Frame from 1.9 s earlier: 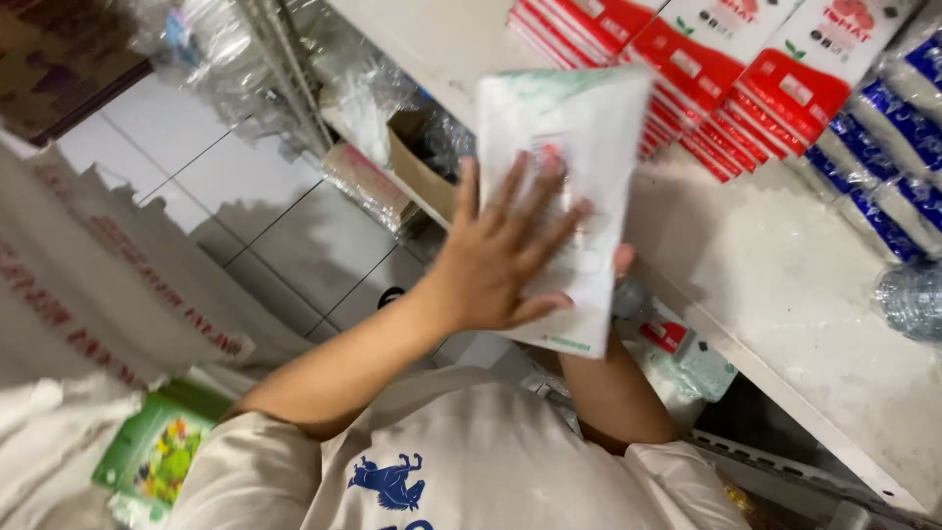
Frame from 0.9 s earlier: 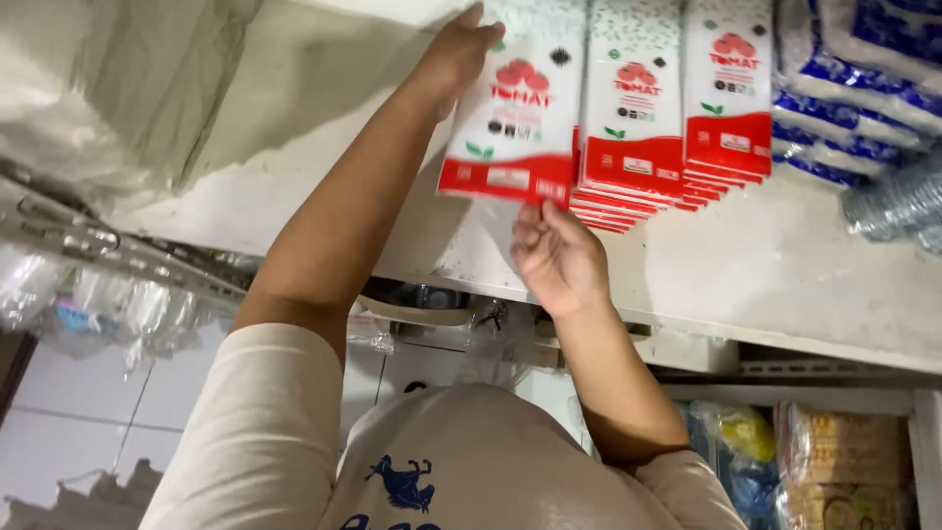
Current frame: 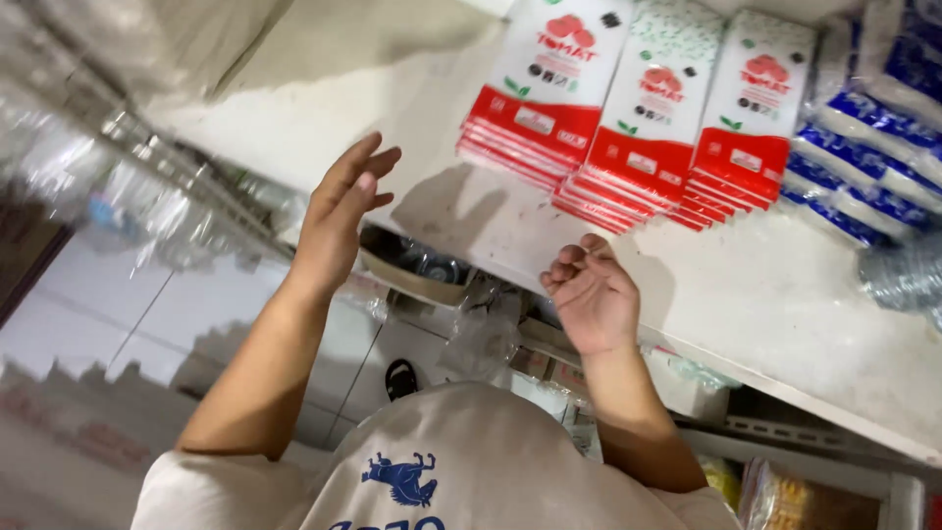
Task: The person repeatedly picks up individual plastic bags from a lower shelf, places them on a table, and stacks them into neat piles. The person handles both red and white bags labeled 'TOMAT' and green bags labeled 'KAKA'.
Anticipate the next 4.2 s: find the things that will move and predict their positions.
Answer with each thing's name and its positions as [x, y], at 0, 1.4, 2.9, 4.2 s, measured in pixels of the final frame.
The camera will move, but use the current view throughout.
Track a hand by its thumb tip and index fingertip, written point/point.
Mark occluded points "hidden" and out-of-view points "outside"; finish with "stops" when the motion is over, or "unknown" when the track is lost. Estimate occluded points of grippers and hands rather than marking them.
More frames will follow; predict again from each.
left hand: [373, 181]/[379, 142] outside outside outside/[315, 516]
right hand: [592, 262]/[588, 247] outside outside outside/[228, 523]

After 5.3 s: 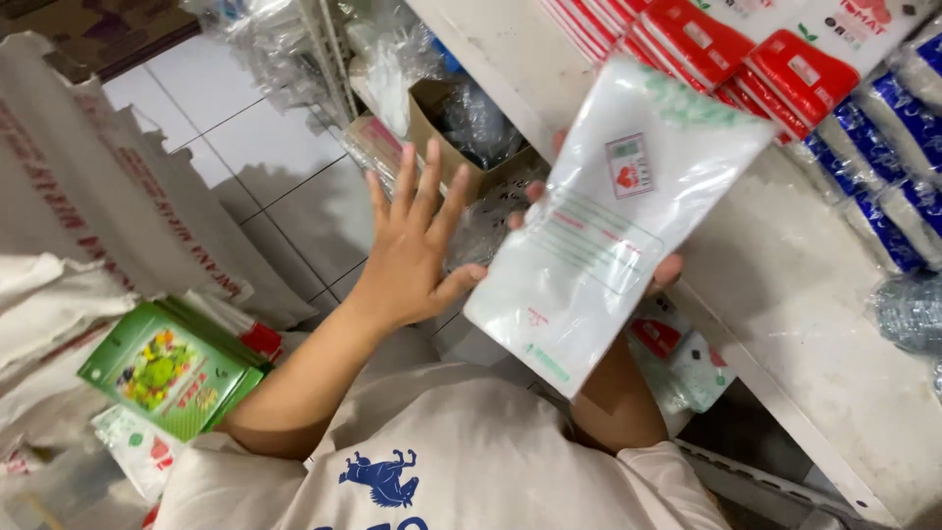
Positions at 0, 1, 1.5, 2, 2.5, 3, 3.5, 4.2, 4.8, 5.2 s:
white and red TOMAT bag pack: [621, 224] outside outside outside outside stops
white and red TOMAT bag pack: [224, 362] [224, 362] [224, 362] [224, 362] [224, 362] [224, 362] [224, 362] [238, 316] [243, 313] [239, 319]
left hand: [508, 282]/[495, 184] outside outside outside [370, 30]/[389, 16] [319, 219]/[329, 201] [293, 365]/[299, 359] [198, 309]/[195, 296] [201, 302]/[191, 286] [194, 311]/[190, 303]
right hand: [667, 242]/[581, 145] [473, 137]/[463, 131] [581, 21]/[577, 4] [554, 37]/[560, 21] [509, 153]/[501, 132] [441, 204]/[430, 193] [326, 356]/[321, 353] [255, 361]/[271, 332] [259, 351]/[284, 323] [263, 346]/[284, 332]

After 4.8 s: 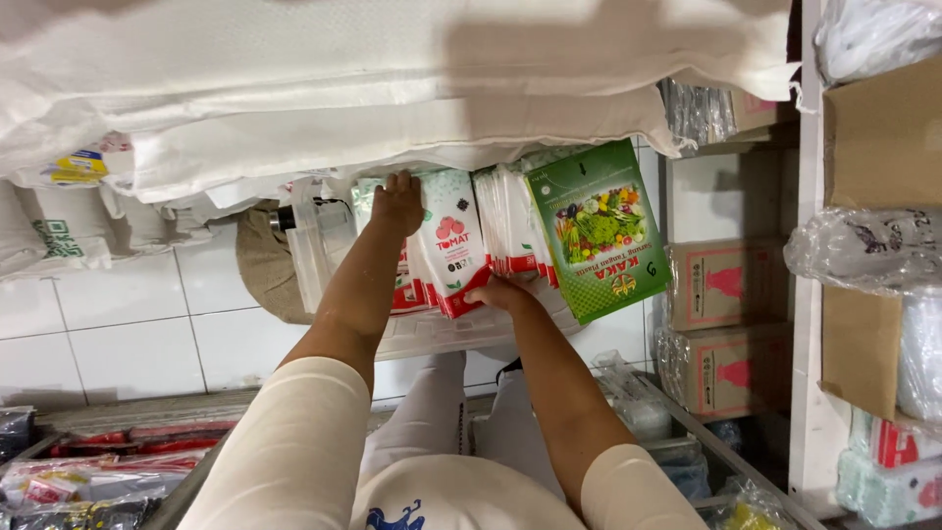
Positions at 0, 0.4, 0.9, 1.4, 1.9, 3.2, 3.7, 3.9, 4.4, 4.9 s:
white and red TOMAT bag pack: [452, 243] [444, 247] [419, 311] outside outside outside outside outside outside outside
left hand: [418, 208]/[410, 180] [409, 217]/[403, 201] [359, 288]/[339, 271] outside/[570, 363] [460, 464]/[573, 351] outside outside outside outside outside
right hand: [464, 302]/[483, 273] [463, 293]/[474, 280] [453, 339]/[445, 315] [592, 494]/[595, 409] [519, 509]/[614, 412] outside outside outside outside outside

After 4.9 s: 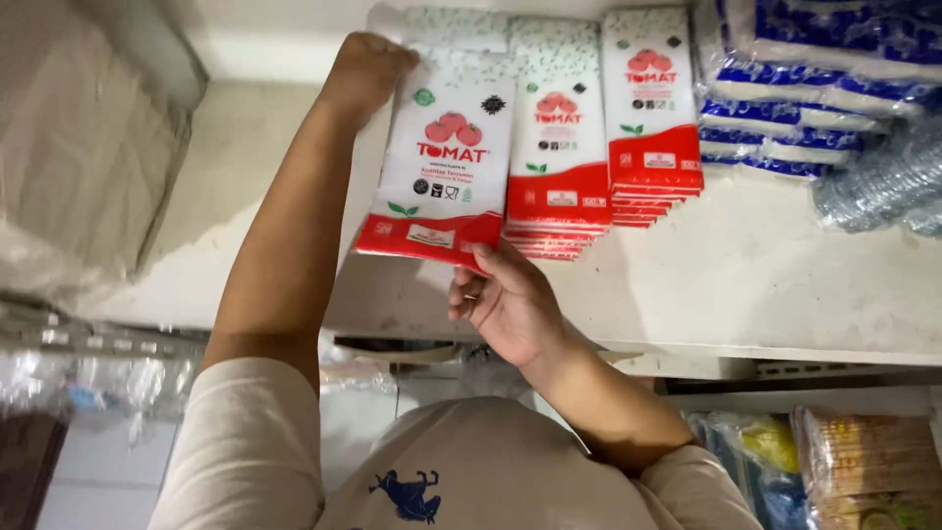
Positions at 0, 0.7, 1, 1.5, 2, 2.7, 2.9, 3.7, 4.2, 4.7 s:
white and red TOMAT bag pack: [447, 156] [434, 134] [415, 147] stops
left hand: [412, 53]/[408, 64] [380, 56]/[383, 72] [230, 188]/[256, 197] [343, 527]/[352, 517] outside outside outside outside outside outside
right hand: [488, 249]/[473, 246] [478, 279]/[476, 265] [477, 321]/[467, 308] [478, 436]/[466, 427] outside outside outside outside outside outside

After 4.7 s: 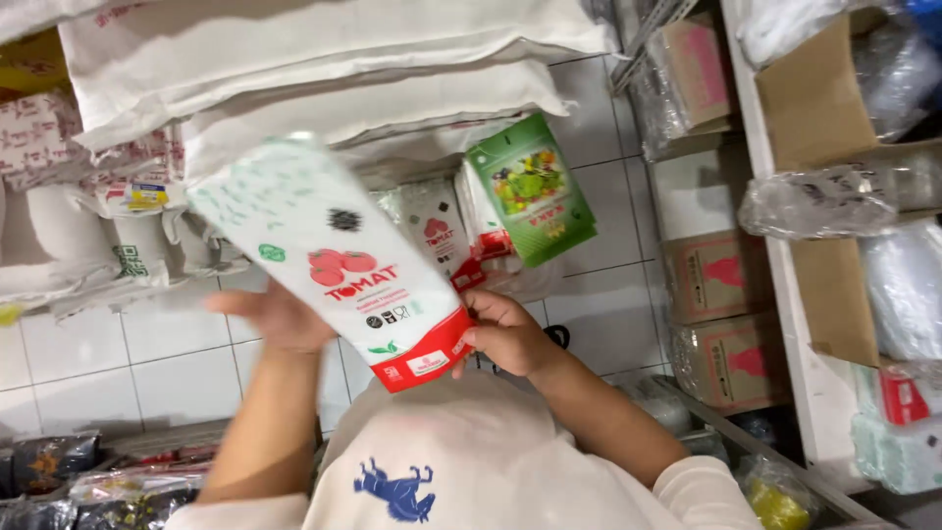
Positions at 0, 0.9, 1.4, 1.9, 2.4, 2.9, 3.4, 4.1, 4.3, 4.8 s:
white and red TOMAT bag pack: [346, 272] [759, 370] [843, 430] outside outside outside outside outside outside outside
left hand: [222, 290]/[287, 189] [689, 319]/[774, 293] [786, 362]/[859, 371] outside outside outside outside outside outside outside
right hand: [473, 334]/[447, 317] [716, 407]/[792, 355] [921, 398]/outside outside outside outside outside outside outside outside

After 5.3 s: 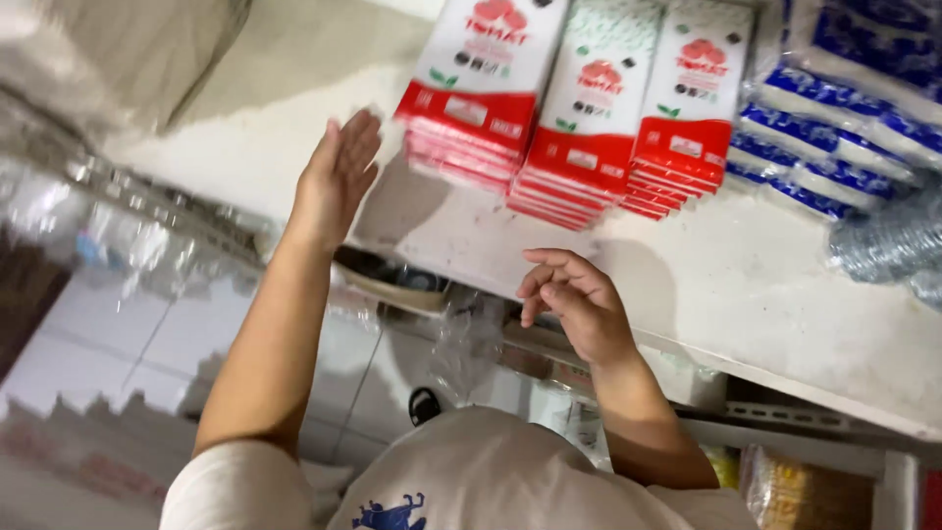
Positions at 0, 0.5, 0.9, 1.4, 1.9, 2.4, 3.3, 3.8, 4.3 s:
left hand: [328, 126]/[364, 117] [326, 508]/[324, 466] outside outside outside outside outside outside outside/[403, 516]
right hand: [546, 290]/[527, 259] [464, 423]/[440, 405] outside outside outside outside outside outside outside

